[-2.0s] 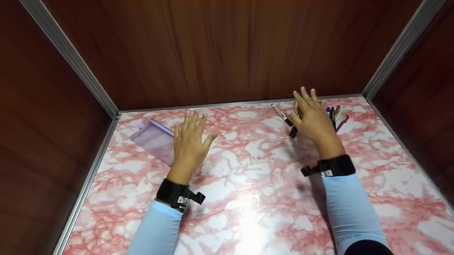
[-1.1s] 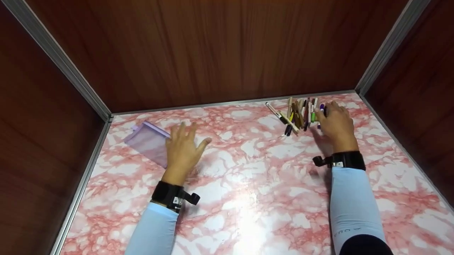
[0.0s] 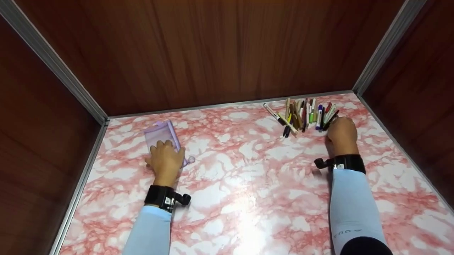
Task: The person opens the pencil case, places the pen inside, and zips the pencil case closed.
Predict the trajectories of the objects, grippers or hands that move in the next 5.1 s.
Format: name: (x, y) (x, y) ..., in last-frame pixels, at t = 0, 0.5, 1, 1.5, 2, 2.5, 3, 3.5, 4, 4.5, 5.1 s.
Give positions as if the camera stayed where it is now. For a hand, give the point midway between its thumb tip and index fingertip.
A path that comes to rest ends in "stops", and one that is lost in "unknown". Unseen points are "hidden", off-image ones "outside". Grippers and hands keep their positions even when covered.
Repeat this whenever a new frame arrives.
translucent purple pencil case: (163, 140) (185, 140) (197, 134) (202, 136) stops
pink pen: hidden hidden hidden (335, 113) (286, 108) (240, 121) (211, 132) hidden hidden hidden hidden
left hand: (181, 144) (192, 143) (199, 140) (204, 141) stops
right hand: (336, 126) (336, 127) (334, 130) (332, 116) (290, 100) (245, 113) (216, 125) (210, 133) (246, 119) (298, 105) (330, 112)

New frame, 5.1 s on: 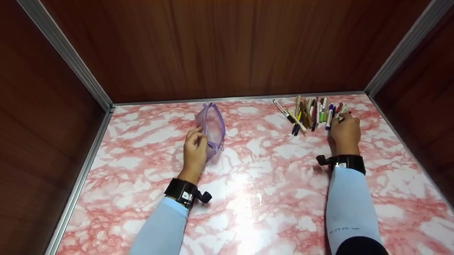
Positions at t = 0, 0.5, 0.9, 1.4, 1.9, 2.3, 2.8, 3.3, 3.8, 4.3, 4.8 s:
black pen: (341, 119) (341, 121) hidden hidden hidden (340, 115) (312, 109) (268, 108) (235, 121) (224, 131) hidden
right hand: (342, 113) (343, 118) (341, 122) (343, 123) (345, 121) (343, 106) (315, 96) (271, 99) (238, 117) (226, 128) (233, 126)

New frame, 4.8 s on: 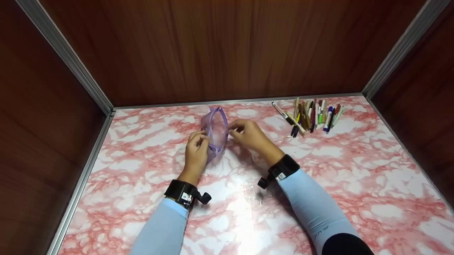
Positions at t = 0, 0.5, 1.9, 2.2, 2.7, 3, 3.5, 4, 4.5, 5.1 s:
cream pen: (297, 123) hidden hidden hidden (292, 116) (290, 115) (276, 108) (250, 110) (230, 125) (226, 128)
right hand: (232, 128) (281, 106) (293, 120) (294, 120) (295, 115) (294, 110) (280, 104) (254, 107) (232, 120) (230, 124)

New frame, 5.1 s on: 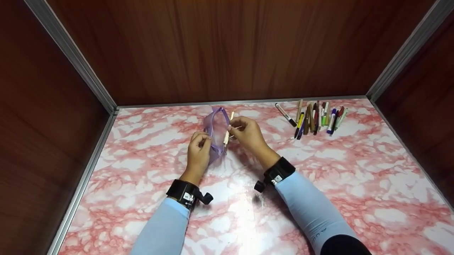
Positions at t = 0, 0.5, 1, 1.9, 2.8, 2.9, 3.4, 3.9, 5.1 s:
pale mint green pen: (341, 119) (341, 119) (341, 119) (341, 119) (344, 115) (345, 116) (345, 117) (349, 119) (330, 100)
right hand: (232, 124) (234, 121) (230, 130) (314, 108) (340, 124) (340, 124) (342, 122) (344, 126) (325, 101)

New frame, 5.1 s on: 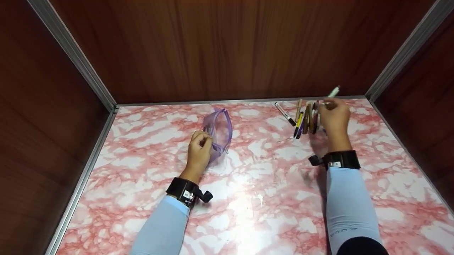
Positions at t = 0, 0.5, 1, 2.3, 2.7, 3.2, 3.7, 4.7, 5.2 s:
pale mint green pen: (329, 99) (295, 98) (260, 103) hidden hidden hidden hidden hidden hidden
right hand: (325, 101) (292, 102) (259, 108) (233, 132) (258, 116) (300, 105) (328, 109) (342, 121) (344, 126)

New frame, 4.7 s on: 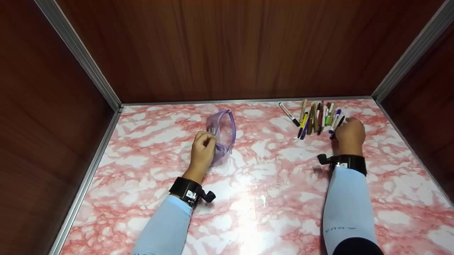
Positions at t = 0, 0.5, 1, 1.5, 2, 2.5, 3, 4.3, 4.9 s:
clear pen with red cap: (347, 120) (351, 120) (356, 119) (330, 103) (302, 97) (267, 104) (238, 122) (220, 133) (220, 133)
right hand: (347, 122) (350, 127) (351, 122) (331, 100) (303, 95) (270, 101) (241, 122) (257, 121) (311, 109)

